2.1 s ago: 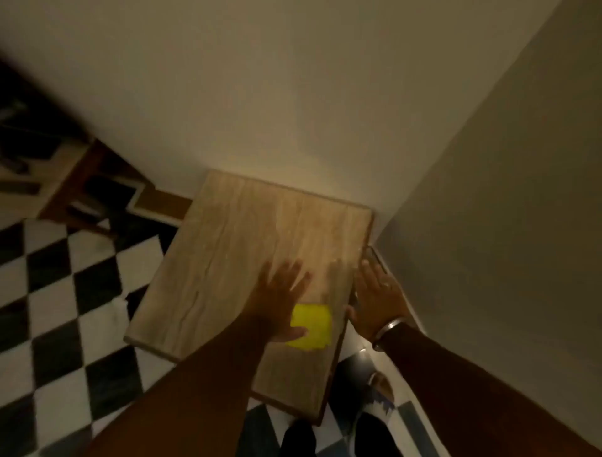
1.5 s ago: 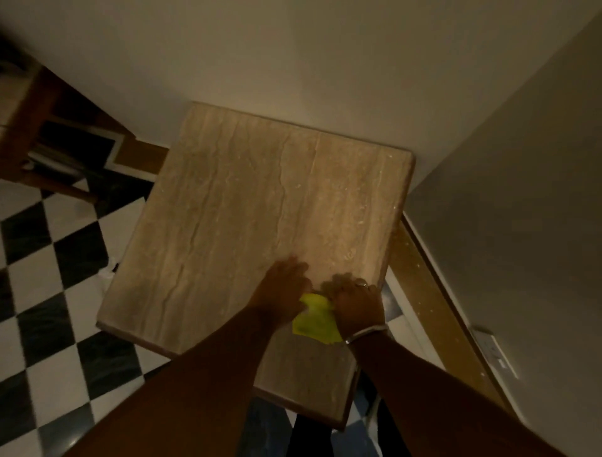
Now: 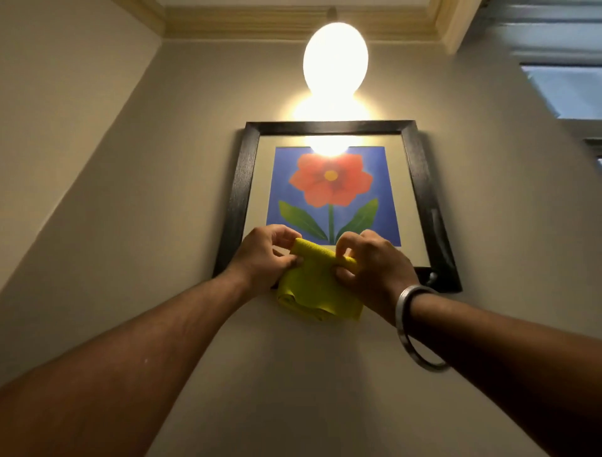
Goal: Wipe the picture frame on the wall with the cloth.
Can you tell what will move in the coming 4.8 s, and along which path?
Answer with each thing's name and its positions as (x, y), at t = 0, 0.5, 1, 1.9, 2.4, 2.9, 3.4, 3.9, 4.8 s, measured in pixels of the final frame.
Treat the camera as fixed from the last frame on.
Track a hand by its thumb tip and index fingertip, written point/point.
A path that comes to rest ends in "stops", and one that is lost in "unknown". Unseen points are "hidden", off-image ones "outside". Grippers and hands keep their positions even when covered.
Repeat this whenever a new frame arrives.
yellow cloth: (320, 280) (307, 275) (318, 276) (310, 280) (335, 291) (343, 281) (426, 261) (405, 187) (404, 175)
left hand: (302, 258)/(302, 239) (282, 260)/(274, 218) (259, 262)/(259, 220) (260, 262)/(266, 223) (274, 263)/(267, 223) (283, 274)/(269, 225) (311, 275)/(294, 219) (371, 271)/(352, 219) (374, 272)/(350, 218)
right hand: (337, 265)/(341, 255) (326, 283)/(312, 258) (312, 299)/(315, 259) (288, 310)/(287, 268) (305, 320)/(314, 270) (306, 301)/(304, 257) (394, 269)/(398, 230) (390, 186)/(392, 163) (407, 184)/(404, 160)

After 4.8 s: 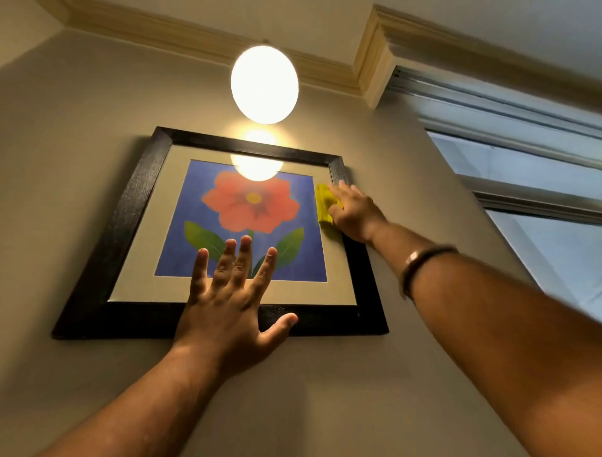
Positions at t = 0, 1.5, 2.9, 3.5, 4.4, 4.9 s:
yellow cloth: (331, 204) (383, 321) (328, 183) (336, 216) (365, 306) (327, 192)
left hand: (295, 311)/(269, 243) (293, 310)/(271, 243) (295, 313)/(275, 247) (294, 312)/(272, 249) (265, 307)/(269, 246) (267, 307)/(271, 250)
right hand: (334, 213)/(331, 189) (383, 325)/(378, 303) (320, 186)/(332, 165) (334, 217)/(338, 191) (341, 327)/(341, 279) (323, 197)/(328, 175)

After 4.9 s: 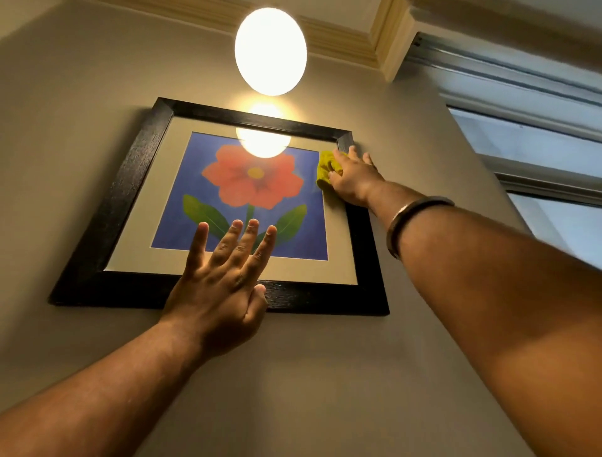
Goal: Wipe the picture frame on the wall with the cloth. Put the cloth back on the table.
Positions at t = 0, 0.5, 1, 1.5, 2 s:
yellow cloth: (333, 169) (371, 340) outside outside outside
left hand: (262, 283)/(269, 225) (267, 308)/(268, 236) outside outside/(186, 453) outside
right hand: (328, 174)/(335, 151) (357, 369)/(337, 323) outside/(204, 435) outside/(220, 409) outside

